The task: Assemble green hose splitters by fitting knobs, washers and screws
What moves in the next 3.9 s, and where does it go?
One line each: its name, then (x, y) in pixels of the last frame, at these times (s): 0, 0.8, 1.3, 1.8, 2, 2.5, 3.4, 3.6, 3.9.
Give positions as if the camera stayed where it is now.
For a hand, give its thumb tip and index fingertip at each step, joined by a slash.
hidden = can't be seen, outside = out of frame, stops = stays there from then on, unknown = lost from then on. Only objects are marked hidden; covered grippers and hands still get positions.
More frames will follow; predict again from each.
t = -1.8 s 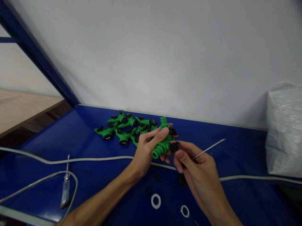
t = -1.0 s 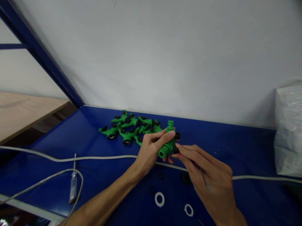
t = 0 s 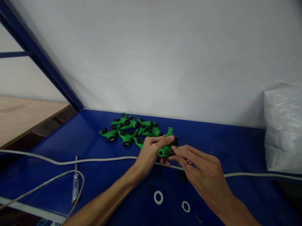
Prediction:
green hose splitter: (168, 146) (168, 139) (170, 144) (169, 143) (166, 139) (162, 138) stops
black valve knob: (174, 149) (175, 144) (178, 144) (176, 145) (174, 141) hidden hidden hidden hidden
red-handled screwdriver: (193, 164) (194, 156) outside (219, 175) (215, 147) (190, 140) (186, 144) stops
small metal screw: (198, 218) (198, 218) (198, 219) (186, 162) (182, 139) (167, 134) (167, 137) stops
left hand: (174, 137)/(172, 152) (175, 137)/(175, 132) (174, 133)/(176, 132) (167, 129)/(175, 128) (161, 126)/(171, 126) (157, 126)/(168, 128) (163, 130)/(168, 131) (163, 130)/(168, 130) (164, 132)/(170, 130)
right hand: (179, 154)/(167, 155) (178, 153)/(175, 147) outside/(197, 220) unknown

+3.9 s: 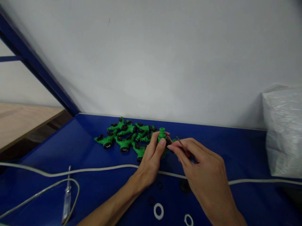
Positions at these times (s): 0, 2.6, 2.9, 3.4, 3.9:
green hose splitter: (163, 144) (167, 149) (167, 150) (166, 148) (165, 151)
red-handled screwdriver: (186, 151) (192, 147) (190, 146) (191, 139) (199, 161)
small metal screw: (168, 146) (174, 144) (174, 141) (170, 142) (169, 146)
left hand: (164, 139)/(169, 137) (166, 142)/(171, 141) (165, 141)/(173, 150) (166, 138)/(171, 148) (166, 139)/(171, 148)
right hand: (172, 146)/(172, 153) (171, 148)/(176, 147) (173, 145)/(175, 143) (184, 138)/(176, 142) (210, 165)/(190, 162)

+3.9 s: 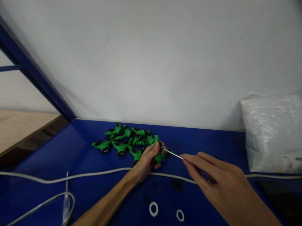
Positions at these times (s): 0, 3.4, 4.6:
green hose splitter: (159, 153) hidden (162, 148)
red-handled screwdriver: (186, 161) (175, 147) (187, 146)
right hand: (194, 163)/(180, 161) (193, 159)/(180, 155) (198, 148)/(188, 150)

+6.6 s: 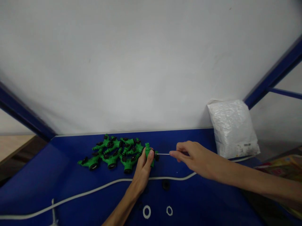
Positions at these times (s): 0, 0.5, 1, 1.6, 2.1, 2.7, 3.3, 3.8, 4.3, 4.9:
green hose splitter: hidden (151, 158) (149, 158) (148, 157) (148, 158) (148, 158) (143, 157) (141, 158) (146, 159) (146, 160)
red-handled screwdriver: (172, 154) (169, 159) (174, 156) (168, 156) (169, 156) (168, 157) (155, 155) (153, 155) (155, 159) (158, 157)
right hand: (170, 152)/(179, 162) (174, 163)/(169, 164) (170, 158)/(172, 160) (167, 156)/(172, 166) (171, 156)/(174, 159) (172, 158)/(171, 161) (160, 160)/(157, 160) (161, 160)/(160, 163) (161, 167)/(159, 167) (169, 160)/(163, 163)

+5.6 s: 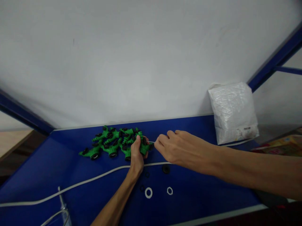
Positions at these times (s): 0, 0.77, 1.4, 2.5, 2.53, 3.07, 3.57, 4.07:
green hose splitter: (144, 146) (144, 147) (144, 146) (144, 146) (144, 146) (145, 147) (142, 145) (142, 140)
red-handled screwdriver: (155, 143) (154, 144) (155, 144) (160, 143) (161, 143) (156, 143) (152, 142) (181, 173)
left hand: (138, 135)/(147, 142) (140, 136)/(148, 143) (139, 135)/(147, 141) (139, 137)/(147, 143) (139, 137)/(147, 142) (141, 136)/(148, 143) (138, 135)/(146, 142) (138, 132)/(144, 133)
right hand: (165, 146)/(163, 149) (164, 149)/(160, 151) (163, 150)/(162, 151) (158, 135)/(160, 147) (158, 137)/(160, 146) (165, 151)/(160, 149) (160, 144)/(153, 144) (185, 175)/(176, 175)

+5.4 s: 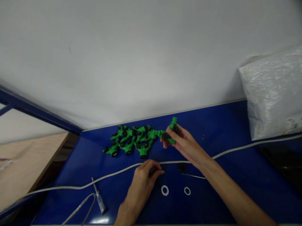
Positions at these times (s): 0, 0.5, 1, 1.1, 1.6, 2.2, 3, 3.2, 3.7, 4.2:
green hose splitter: (171, 134) (171, 135) (173, 135) (173, 135) (171, 137) (171, 138) (169, 139) (167, 140) (172, 136) (167, 155)
small black O-ring: (162, 172) (156, 134) (160, 137) (161, 138) (159, 141) (160, 142) (160, 144) (159, 147) (166, 139) (162, 169)
small black O-ring: (157, 186) (157, 186) (157, 186) (157, 186) (157, 186) (157, 186) (157, 186) (157, 186) (159, 177) (153, 179)
left hand: (162, 167)/(160, 168) (155, 134)/(154, 133) (159, 138)/(160, 136) (159, 139)/(160, 137) (159, 141)/(161, 141) (161, 142)/(162, 142) (157, 139)/(163, 142) (157, 140)/(161, 147) (158, 171)/(161, 170) (151, 178)/(151, 178)
right hand: (167, 130)/(169, 132) (167, 131)/(168, 135) (160, 139)/(172, 124) (160, 139)/(171, 125) (162, 139)/(170, 128) (161, 141)/(170, 128) (161, 144)/(166, 132) (160, 148)/(164, 134) (171, 134)/(168, 128) (161, 145)/(160, 145)

